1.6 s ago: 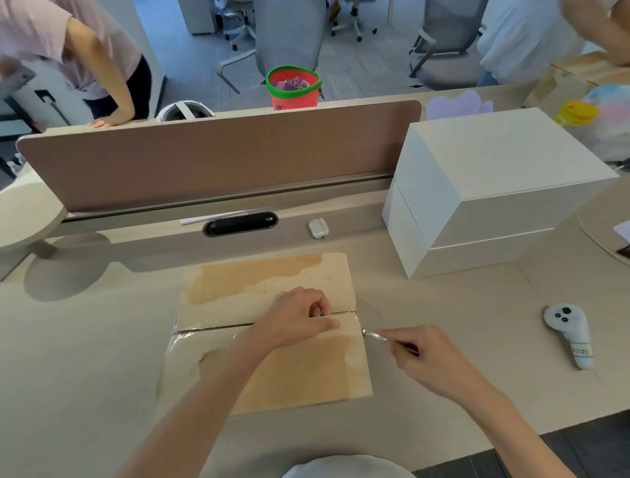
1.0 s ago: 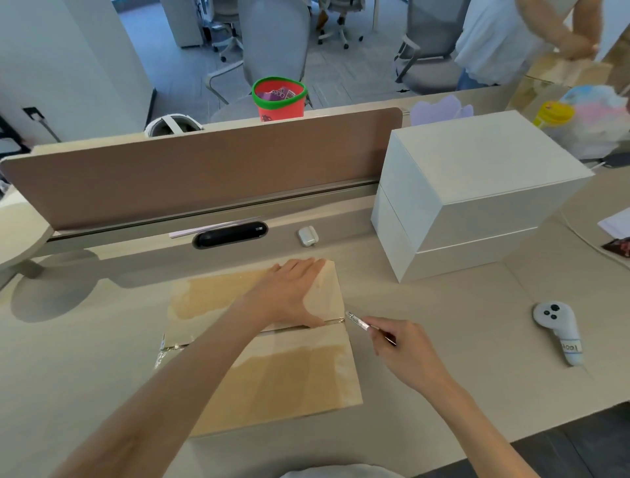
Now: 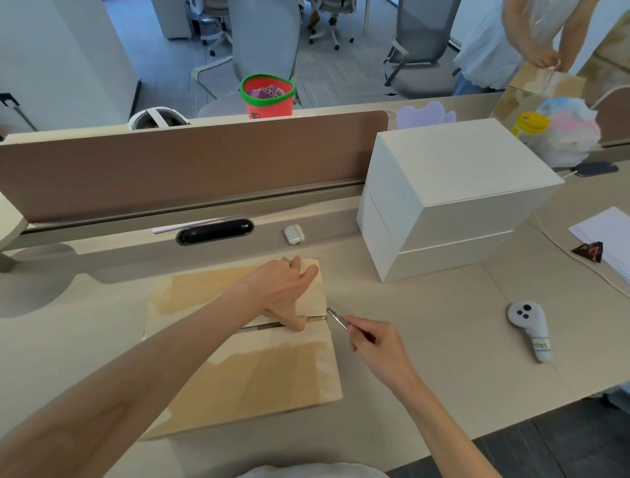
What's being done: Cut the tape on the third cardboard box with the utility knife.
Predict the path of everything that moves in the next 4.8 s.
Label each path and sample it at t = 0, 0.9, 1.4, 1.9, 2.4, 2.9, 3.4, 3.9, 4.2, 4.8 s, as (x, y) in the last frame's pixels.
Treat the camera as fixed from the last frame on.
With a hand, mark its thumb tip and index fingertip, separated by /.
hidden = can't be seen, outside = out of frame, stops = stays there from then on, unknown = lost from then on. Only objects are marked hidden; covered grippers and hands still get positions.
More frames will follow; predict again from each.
utility knife: (350, 326) (362, 323) (341, 332) (352, 326) (350, 328) (347, 332) (350, 325) (360, 325) (345, 294) (281, 269)
left hand: (303, 317)/(300, 276) (304, 317)/(298, 277) (304, 317)/(298, 274) (310, 317)/(299, 268) (303, 317)/(297, 275) (304, 319)/(296, 275) (305, 317)/(297, 275) (305, 317)/(295, 275) (301, 320)/(298, 270) (188, 369)/(189, 345)
right hand: (352, 323)/(334, 320) (363, 323)/(347, 314) (345, 333)/(325, 332) (353, 326)/(338, 318) (355, 329)/(338, 325) (357, 336)/(341, 331) (352, 324)/(334, 312) (366, 327)/(346, 323) (346, 297)/(333, 294) (285, 270)/(279, 275)

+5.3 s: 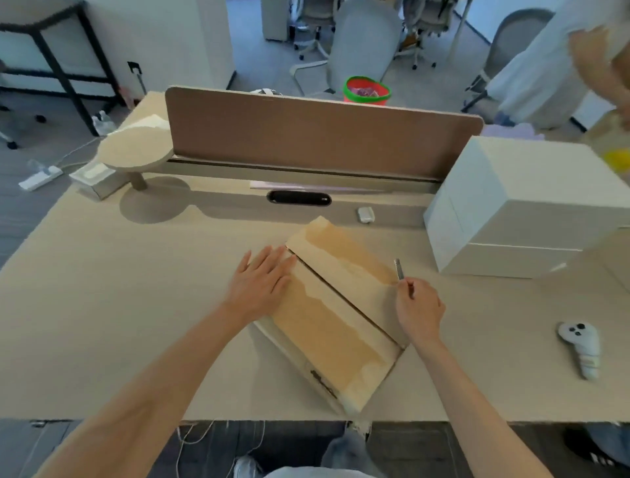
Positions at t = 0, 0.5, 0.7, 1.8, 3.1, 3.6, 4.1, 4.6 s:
brown cardboard box: (333, 310) (335, 331) (332, 328) (320, 291) stops
utility knife: (404, 277) (401, 302) (389, 258) (334, 216) (340, 217) (347, 218) (341, 217) (339, 220)
left hand: (286, 277)/(290, 256) (272, 259)/(271, 258) (284, 248)/(289, 245) (301, 211)/(308, 224) (300, 214)/(308, 223) (300, 214)/(308, 223) (305, 220)/(307, 225) (305, 221)/(307, 224)
right hand: (405, 282)/(397, 287) (405, 309)/(403, 320) (389, 260)/(387, 270) (337, 212)/(337, 219) (344, 213)/(344, 220) (352, 211)/(352, 219) (342, 211)/(342, 218) (340, 214)/(337, 221)

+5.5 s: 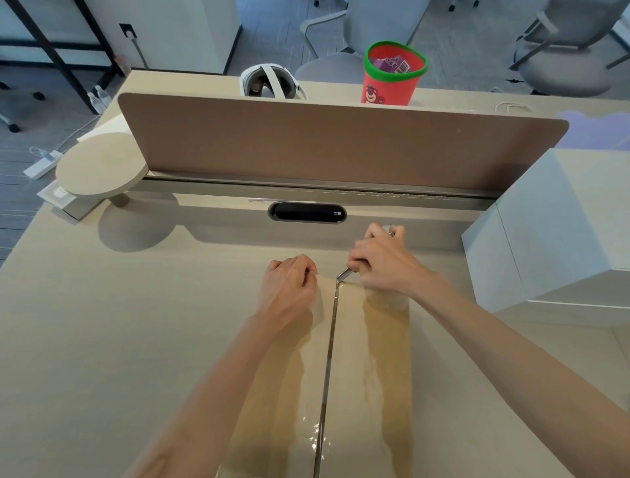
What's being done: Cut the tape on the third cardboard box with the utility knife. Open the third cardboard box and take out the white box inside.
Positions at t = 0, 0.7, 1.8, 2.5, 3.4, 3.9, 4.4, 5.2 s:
brown cardboard box: (323, 379) (324, 382) (324, 384) (324, 382) (324, 384) (328, 396) (328, 412) (333, 412)
utility knife: (358, 266) (359, 264) (386, 254) (352, 262) (390, 269) (400, 278) (453, 351) (551, 421)
left hand: (306, 272)/(311, 275) (306, 271)/(312, 274) (308, 269)/(314, 273) (307, 270)/(312, 273) (308, 270)/(312, 273) (315, 264)/(314, 273) (382, 346)/(385, 314) (464, 401)/(469, 378)
right hand: (356, 258)/(361, 270) (367, 259)/(368, 270) (392, 249)/(388, 260) (357, 255)/(353, 264) (394, 263)/(395, 274) (406, 271)/(405, 287) (454, 342)/(449, 350) (559, 441)/(553, 442)

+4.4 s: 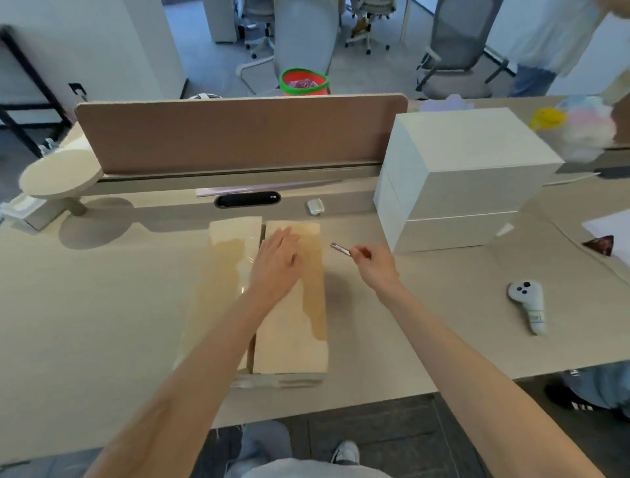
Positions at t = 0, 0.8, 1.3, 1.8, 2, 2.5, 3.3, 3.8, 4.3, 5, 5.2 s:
brown cardboard box: (258, 301) (262, 301) (264, 308) (233, 312) (235, 321) (245, 296) (244, 292) (227, 293) (234, 296) (231, 300) (231, 300)
utility knife: (349, 252) (441, 308) (412, 315) stops
white box: hidden hidden hidden (233, 291) (233, 291) (233, 291) (233, 291) (233, 291) (233, 291) (222, 300) (223, 300)
left hand: (295, 253)/(297, 234) (360, 283)/(364, 270) (276, 293)/(289, 264) (184, 280)/(187, 279) (188, 282)/(193, 279) (230, 242)/(243, 221) (227, 242)/(211, 219) (185, 226)/(181, 222) (137, 278)/(151, 259) (177, 293)/(155, 288) (167, 293)/(153, 289)
right hand: (351, 247)/(349, 255) (451, 321)/(448, 324) (348, 273)/(346, 263) (264, 277)/(294, 266) (291, 269)/(296, 265) (292, 216)/(277, 201) (251, 232)/(264, 213) (252, 221)/(242, 224) (306, 252)/(309, 238) (283, 283)/(293, 287) (285, 283)/(297, 281)

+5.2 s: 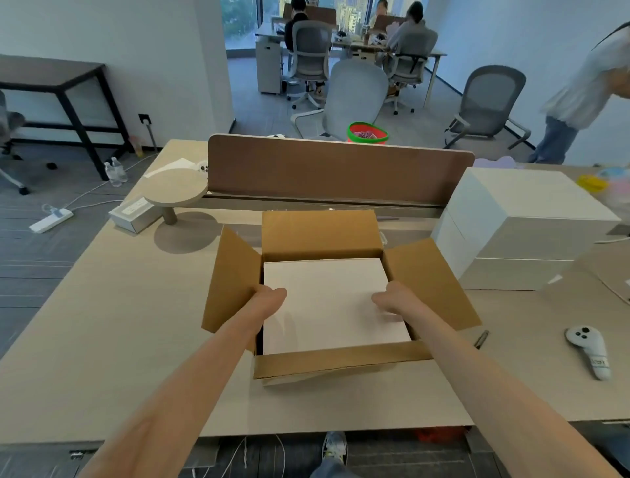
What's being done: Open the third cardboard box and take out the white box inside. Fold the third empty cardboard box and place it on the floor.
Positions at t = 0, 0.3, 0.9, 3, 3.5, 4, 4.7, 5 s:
white box: (332, 304) (329, 303) (343, 267) (500, 152) (601, 146) (574, 164) (562, 165) (562, 165)
left hand: (283, 292)/(262, 290) (275, 291)/(271, 293) (279, 227)/(263, 221) (463, 103)/(457, 113) (570, 122)/(553, 129) (553, 136)/(553, 142) (533, 129)/(530, 126) (436, 177)/(440, 179)
right hand: (381, 296)/(387, 297) (382, 291)/(383, 292) (415, 242)/(419, 246) (605, 148)/(593, 151) outside outside (616, 126)/(606, 117) (498, 170)/(487, 154)

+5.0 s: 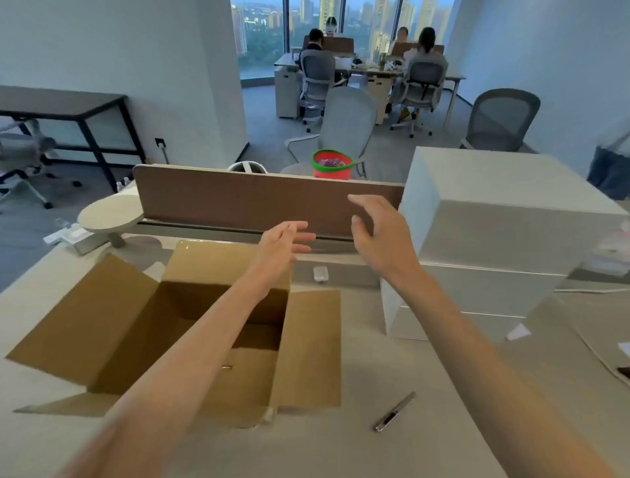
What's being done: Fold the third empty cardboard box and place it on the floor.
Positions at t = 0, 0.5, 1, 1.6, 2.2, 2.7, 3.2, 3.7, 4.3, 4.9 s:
brown cardboard box: (202, 335) (202, 335) (208, 355) (179, 344) (196, 391) (167, 364) (193, 392) (196, 392) (214, 368) (214, 368)
utility knife: (394, 412) (394, 412) (394, 412) (394, 412) (394, 412) (394, 412) (394, 412) (394, 412) (394, 412) (375, 387)
left hand: (294, 222)/(309, 223) (121, 344)/(135, 341) (83, 396)/(75, 401) (11, 346)/(50, 327) (40, 412)/(62, 411) (1, 350)/(27, 348) (75, 358)/(100, 361) (109, 352)/(122, 344) (243, 336)/(259, 325) (278, 331)/(292, 321)
right hand: (355, 217)/(348, 198) (230, 352)/(227, 332) (251, 418)/(252, 420) (207, 375)/(189, 365) (243, 434)/(243, 433) (208, 382)/(208, 397) (233, 378)/(254, 368) (245, 381)/(265, 376) (332, 365)/(339, 359) (371, 388)/(373, 387)

